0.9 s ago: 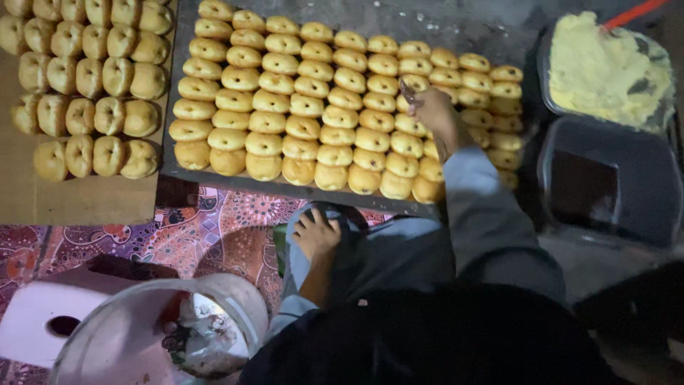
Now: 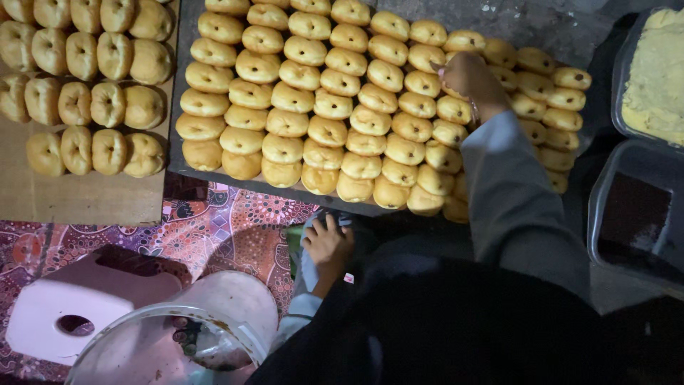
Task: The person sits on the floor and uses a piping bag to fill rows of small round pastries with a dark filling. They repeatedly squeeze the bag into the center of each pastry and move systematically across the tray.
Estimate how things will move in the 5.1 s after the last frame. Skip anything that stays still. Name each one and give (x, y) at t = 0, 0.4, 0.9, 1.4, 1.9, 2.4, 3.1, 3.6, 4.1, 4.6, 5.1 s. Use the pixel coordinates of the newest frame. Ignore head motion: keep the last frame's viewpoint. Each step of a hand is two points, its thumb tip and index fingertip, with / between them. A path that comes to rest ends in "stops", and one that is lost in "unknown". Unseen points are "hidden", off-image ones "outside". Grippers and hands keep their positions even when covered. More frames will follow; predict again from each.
thin, nearly empty piping bag: (462, 88) (450, 77) (448, 74) (451, 93) (457, 109) (456, 118) (463, 106) (464, 107) (468, 103) (472, 98) (477, 92)
left hand: (344, 228)/(328, 220) (346, 229)/(330, 221) (348, 230)/(330, 222) (348, 229)/(332, 223) (347, 230)/(331, 220) (348, 230)/(331, 220) (344, 229)/(329, 222) (344, 229)/(329, 219) (344, 227)/(327, 215) (345, 227)/(327, 214) (345, 221)/(326, 206)
right hand: (441, 75)/(451, 79) (437, 69)/(454, 69) (435, 67)/(453, 66) (431, 69)/(445, 65) (441, 65)/(449, 67) (441, 59)/(446, 60) (444, 60)/(448, 59) (451, 41)/(457, 41) (449, 43)/(453, 42) (450, 46)/(452, 43) (480, 40)/(471, 43)

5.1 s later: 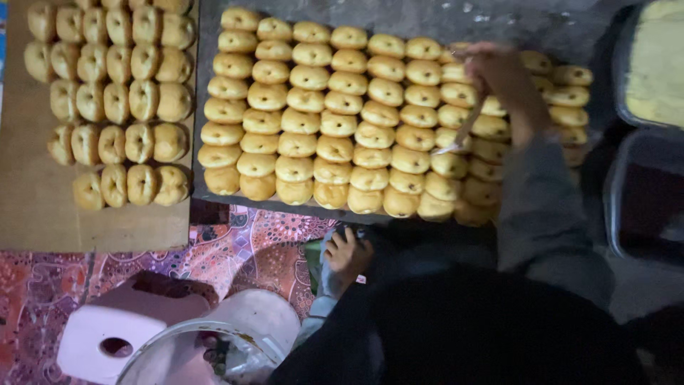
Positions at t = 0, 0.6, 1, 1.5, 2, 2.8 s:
thin, nearly empty piping bag: (477, 105) (446, 194) (377, 249) outside outside outside
left hand: (359, 238)/(339, 225) (353, 232)/(335, 224) (385, 316)/(383, 299) outside outside outside
right hand: (469, 58)/(461, 61) (472, 215)/(455, 187) (390, 251)/(382, 239) (314, 297)/(304, 296) (355, 266)/(345, 268) (356, 267)/(343, 268)

